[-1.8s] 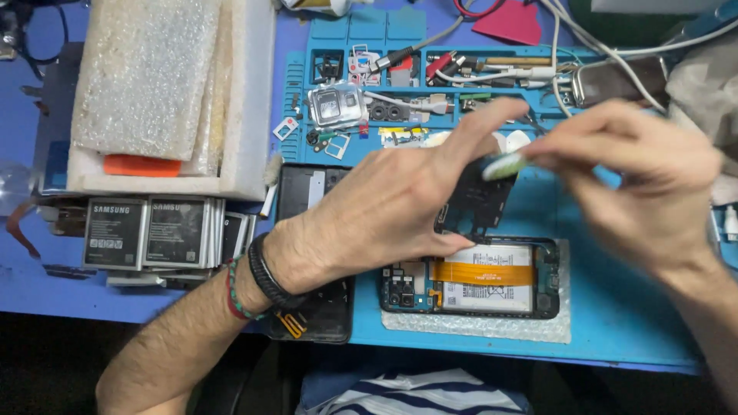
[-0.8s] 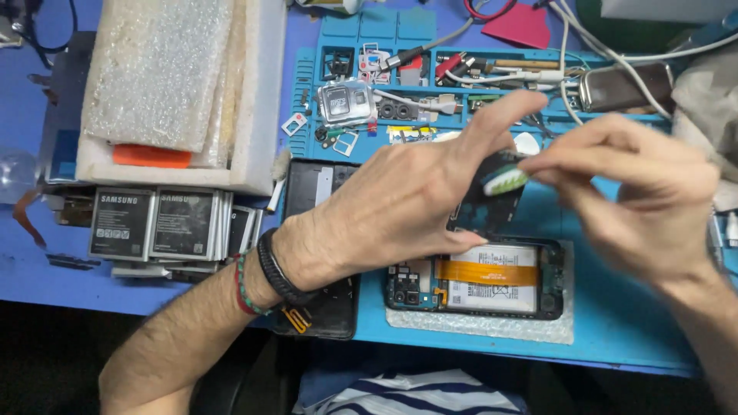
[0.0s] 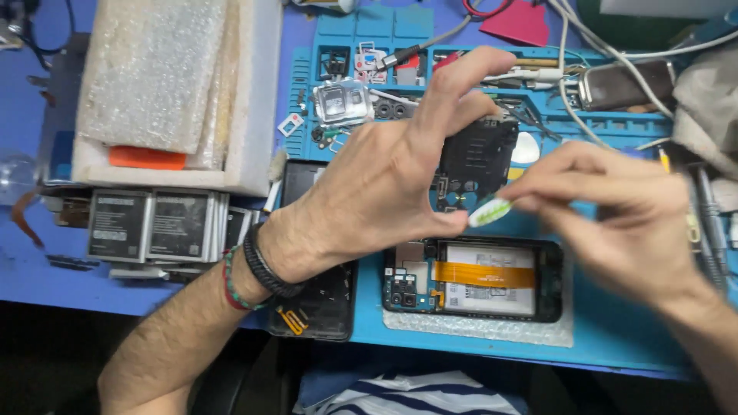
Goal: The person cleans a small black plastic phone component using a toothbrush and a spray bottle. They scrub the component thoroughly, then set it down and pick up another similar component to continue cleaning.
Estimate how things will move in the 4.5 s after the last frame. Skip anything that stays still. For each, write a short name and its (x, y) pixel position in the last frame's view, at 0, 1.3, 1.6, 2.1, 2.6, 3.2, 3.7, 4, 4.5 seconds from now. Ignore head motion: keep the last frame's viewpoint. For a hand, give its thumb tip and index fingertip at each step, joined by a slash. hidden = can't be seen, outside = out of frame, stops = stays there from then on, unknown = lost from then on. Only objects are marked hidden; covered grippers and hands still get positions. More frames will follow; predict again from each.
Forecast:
black plastic phone frame piece with copper patch: (475, 165) (502, 202) (506, 191) (494, 181) (507, 138) (506, 131) (498, 144) (482, 117) (456, 134)
green and white toothbrush: (498, 207) (520, 159) hidden hidden hidden hidden (533, 156) (538, 155) (566, 144)
left hand: (458, 211)/(492, 62) (492, 256)/(531, 134) (491, 246)/(525, 116) (448, 227)/(541, 113) (492, 197)/(492, 89) (485, 196)/(493, 81) (494, 185)/(505, 78) (460, 124)/(471, 64) (466, 122)/(469, 124)
right hand: (513, 197)/(502, 188) (559, 138)/(536, 142) (571, 148)/(550, 151) (524, 167)/(529, 175) (551, 143)/(544, 168) (543, 140)/(548, 185) (547, 179)/(523, 171) (559, 161)/(564, 154) (589, 137)/(577, 130)

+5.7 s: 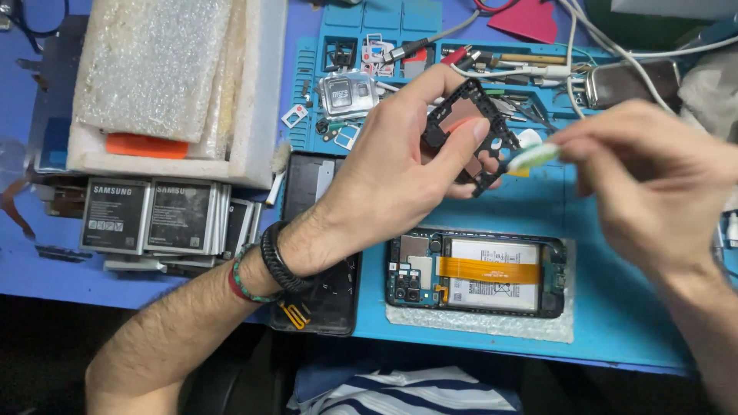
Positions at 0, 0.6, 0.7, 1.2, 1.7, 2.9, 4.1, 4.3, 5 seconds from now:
black plastic phone frame piece with copper patch: (470, 136) (472, 138) (472, 134) (474, 132) (489, 136) (502, 144) (502, 149) (501, 148) (496, 147)
green and white toothbrush: (542, 153) (490, 198) (539, 153) (558, 136) (480, 201) (502, 193) (486, 206) (514, 176) (535, 158)
left hand: (488, 126)/(483, 114) (488, 134)/(484, 123) (491, 127)/(485, 115) (488, 122)/(484, 116) (502, 135)/(470, 68) (496, 148)/(476, 140) (496, 152)/(483, 141) (502, 152)/(479, 146) (496, 147)/(483, 136)
right hand: (571, 131)/(559, 133) (507, 183)/(502, 183) (562, 126)/(555, 136) (584, 117)/(573, 125) (498, 182)/(500, 188) (525, 178)/(523, 175) (502, 202)/(502, 187) (533, 162)/(533, 162) (582, 139)/(558, 152)

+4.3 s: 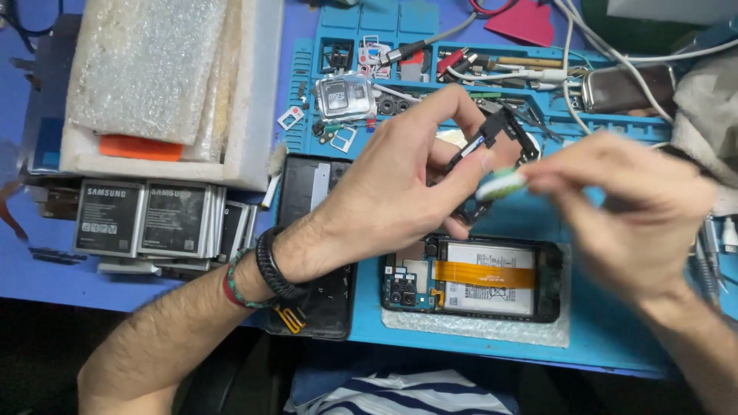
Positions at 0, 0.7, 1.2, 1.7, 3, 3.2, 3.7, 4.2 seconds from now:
black plastic phone frame piece with copper patch: (496, 156) (491, 154) (491, 155) (491, 158) (458, 137) (463, 142) (467, 148) (469, 147)
green and white toothbrush: (511, 182) (532, 164) (536, 162) (540, 157) (554, 145) (548, 157) (489, 206) (520, 183)
left hand: (497, 159)/(475, 154) (491, 154)/(478, 143) (495, 155)/(474, 142) (497, 155)/(481, 146) (478, 131)/(466, 93) (486, 141)/(476, 81) (484, 152)/(475, 89) (497, 152)/(478, 92)
right hand: (529, 168)/(529, 168) (578, 146)/(554, 159) (558, 140)/(556, 144) (562, 139)/(560, 139) (577, 136)/(565, 130) (569, 135)/(558, 140) (503, 188)/(498, 192) (547, 159)/(535, 167)

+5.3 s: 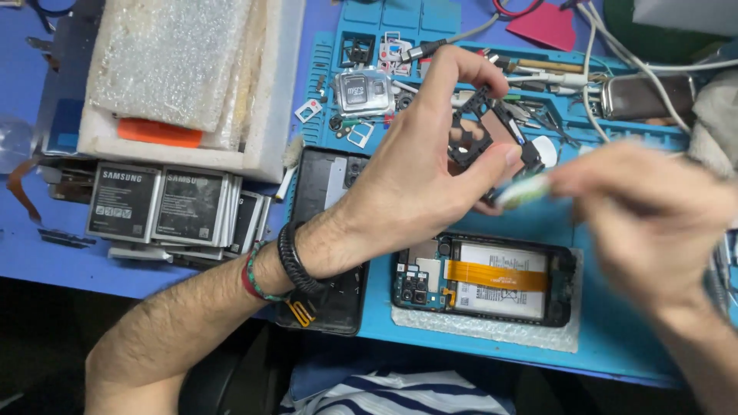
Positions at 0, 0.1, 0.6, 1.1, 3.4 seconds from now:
black plastic phone frame piece with copper patch: (492, 142) (495, 140) (489, 142) (495, 139) (477, 176)
green and white toothbrush: (533, 188) (541, 179) (545, 170) (546, 170) (523, 164)
right hand: (580, 169)/(555, 179) (567, 154)/(561, 165) (573, 142)/(563, 161) (573, 144)/(565, 156) (519, 151)/(526, 139)

